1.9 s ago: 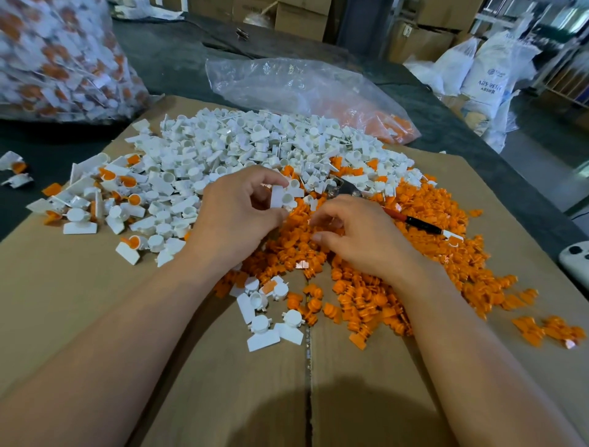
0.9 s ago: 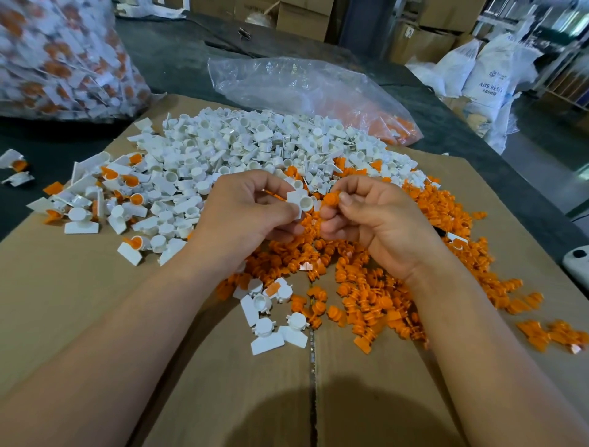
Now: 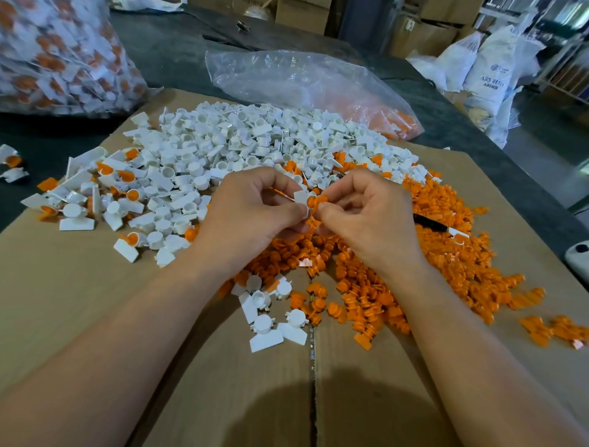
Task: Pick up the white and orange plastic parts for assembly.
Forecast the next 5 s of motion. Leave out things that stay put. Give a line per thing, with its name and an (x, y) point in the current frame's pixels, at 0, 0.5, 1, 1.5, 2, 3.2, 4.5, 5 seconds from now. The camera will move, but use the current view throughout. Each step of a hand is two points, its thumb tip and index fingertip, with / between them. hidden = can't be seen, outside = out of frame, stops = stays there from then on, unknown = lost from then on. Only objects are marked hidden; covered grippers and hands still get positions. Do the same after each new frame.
left hand: (305, 211)/(303, 199) (299, 205)/(303, 198) (301, 209)/(303, 202) (304, 212)/(304, 204) (302, 208)/(299, 204) (300, 207)/(299, 204) (305, 209)/(298, 207) (303, 213)/(296, 210)
right hand: (315, 204)/(321, 201) (303, 205)/(302, 178) (301, 206)/(311, 165) (305, 209)/(311, 172) (301, 214)/(304, 178) (304, 214)/(303, 174) (303, 211)/(305, 189) (303, 215)/(309, 165)

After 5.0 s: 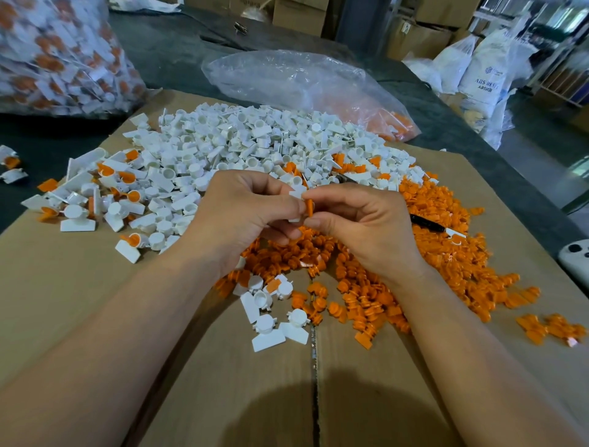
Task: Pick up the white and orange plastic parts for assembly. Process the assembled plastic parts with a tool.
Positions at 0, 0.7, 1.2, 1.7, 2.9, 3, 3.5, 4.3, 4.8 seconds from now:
white plastic tab with socket: (297, 200) (294, 194) (293, 195) (290, 192) (272, 162) (272, 161) (277, 157) (274, 164) (270, 163)
orange plastic cap: (309, 206) (304, 197) (304, 198) (302, 195) (283, 156) (283, 156) (289, 156) (286, 165) (282, 164)
pliers with taped red and black handles: hidden (360, 201) (359, 200) (364, 196) (358, 167) (351, 170) (327, 183) (321, 186) (318, 187)
left hand: (304, 214)/(297, 211) (300, 204)/(294, 203) (298, 203)/(293, 203) (297, 200)/(293, 199) (284, 161)/(274, 159) (284, 161)/(275, 160) (287, 162)/(280, 161) (285, 167)/(279, 168) (282, 167)/(275, 167)
right hand: (304, 216)/(310, 166) (368, 222)/(382, 189) (351, 227)/(374, 202) (367, 217)/(381, 196) (338, 186)/(359, 186) (334, 192)/(351, 190) (319, 204)/(327, 192) (312, 209)/(330, 208) (314, 211)/(330, 209)

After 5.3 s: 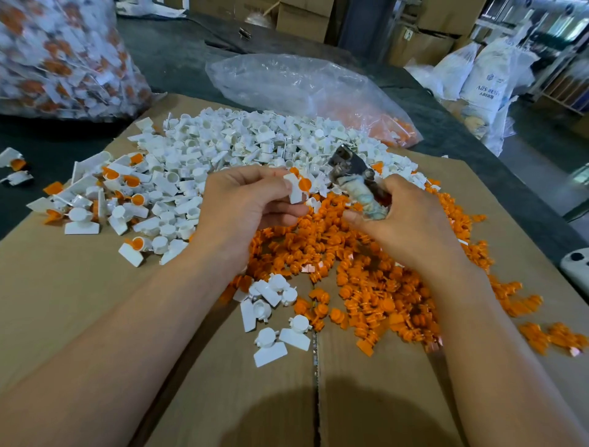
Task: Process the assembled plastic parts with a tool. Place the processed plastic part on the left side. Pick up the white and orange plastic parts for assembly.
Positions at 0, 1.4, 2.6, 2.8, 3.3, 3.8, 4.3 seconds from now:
white plastic tab with socket: (294, 187) (269, 176) (119, 219) stops
orange plastic cap: (305, 184) (275, 168) hidden hidden hidden hidden hidden
pliers with taped red and black handles: (357, 184) (352, 209) (354, 210) (353, 212) (356, 211) (364, 208) hidden
left hand: (293, 186)/(297, 184) (272, 181)/(264, 174) (271, 193)/(274, 178) (267, 201)/(283, 193) (267, 201)/(274, 198) (272, 203)/(277, 200) (291, 190)/(298, 166)
right hand: (340, 210)/(371, 196) (333, 230)/(363, 200) (333, 232)/(362, 201) (333, 233)/(362, 199) (343, 190)/(355, 181) (294, 219)/(288, 215) (334, 187)/(324, 181)

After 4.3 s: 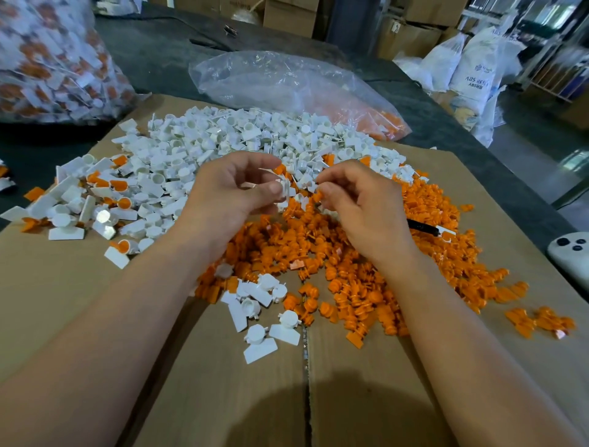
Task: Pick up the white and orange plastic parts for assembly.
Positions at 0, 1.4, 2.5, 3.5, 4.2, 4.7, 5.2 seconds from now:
white plastic tab with socket: (276, 183) (298, 192) (291, 188) (287, 195) stops
orange plastic cap: (318, 194) (305, 201) (302, 194) (299, 202) stops
left hand: (277, 187)/(283, 163) (305, 212)/(304, 184) (298, 200)/(298, 181) (293, 205)/(294, 199) stops
right hand: (320, 183)/(310, 177) (301, 195)/(299, 184) (293, 202)/(296, 173) (291, 215)/(291, 184) (287, 221)/(296, 180) (290, 220)/(309, 183) (293, 218)/(293, 187)

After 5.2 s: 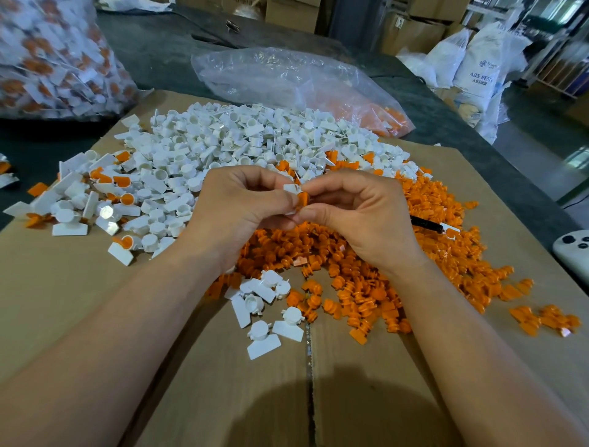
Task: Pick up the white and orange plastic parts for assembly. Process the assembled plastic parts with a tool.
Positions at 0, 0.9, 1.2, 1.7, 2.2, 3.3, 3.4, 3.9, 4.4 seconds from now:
pliers with taped red and black handles: hidden hidden hidden hidden (349, 203) (380, 155) (379, 146) (328, 174) (320, 179)
white plastic tab with socket: (292, 192) (287, 191) (291, 194) (289, 195) (286, 190) (279, 180) (275, 176) (265, 160) (268, 159)
orange plastic cap: (304, 199) (300, 196) (302, 199) (300, 200) (298, 194) (290, 182) (287, 176) (279, 157) (281, 159)
left hand: (299, 202)/(296, 195) (294, 199)/(292, 195) (297, 204)/(295, 197) (295, 205)/(295, 200) (293, 198)/(291, 192) (287, 185)/(285, 179) (285, 179)/(279, 174) (276, 165)/(270, 158) (277, 166)/(273, 160)
right hand: (296, 214)/(296, 182) (299, 213)/(298, 182) (291, 213)/(292, 185) (294, 208)/(293, 173) (362, 194)/(366, 187) (384, 188)/(378, 180) (381, 178)/(379, 182) (324, 196)/(327, 179) (315, 204)/(333, 205)

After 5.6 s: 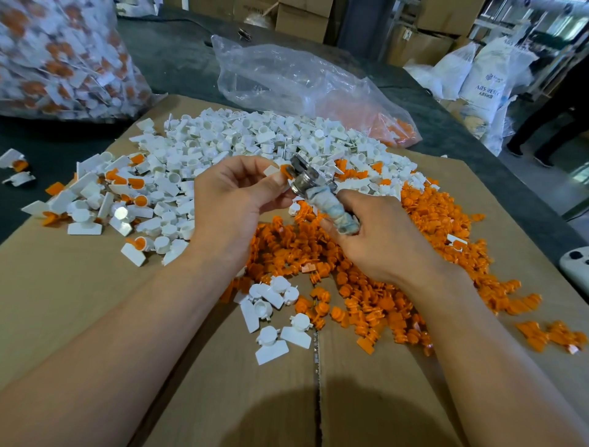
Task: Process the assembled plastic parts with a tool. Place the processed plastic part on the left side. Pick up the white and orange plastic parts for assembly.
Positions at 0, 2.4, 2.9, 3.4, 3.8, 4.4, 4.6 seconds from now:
pliers with taped red and black handles: (319, 194) (346, 208) (348, 208) stops
white plastic tab with socket: (273, 171) hidden (74, 176) stops
white plastic tab with socket: (274, 290) (274, 290) (274, 290) (274, 290) (273, 289) (307, 218) (293, 197)
right hand: (315, 220)/(328, 222) (327, 229)/(357, 196) (329, 226)/(357, 195) (328, 211)/(330, 207) (263, 291)/(257, 270) (301, 212)/(310, 215) (307, 241)/(314, 240)

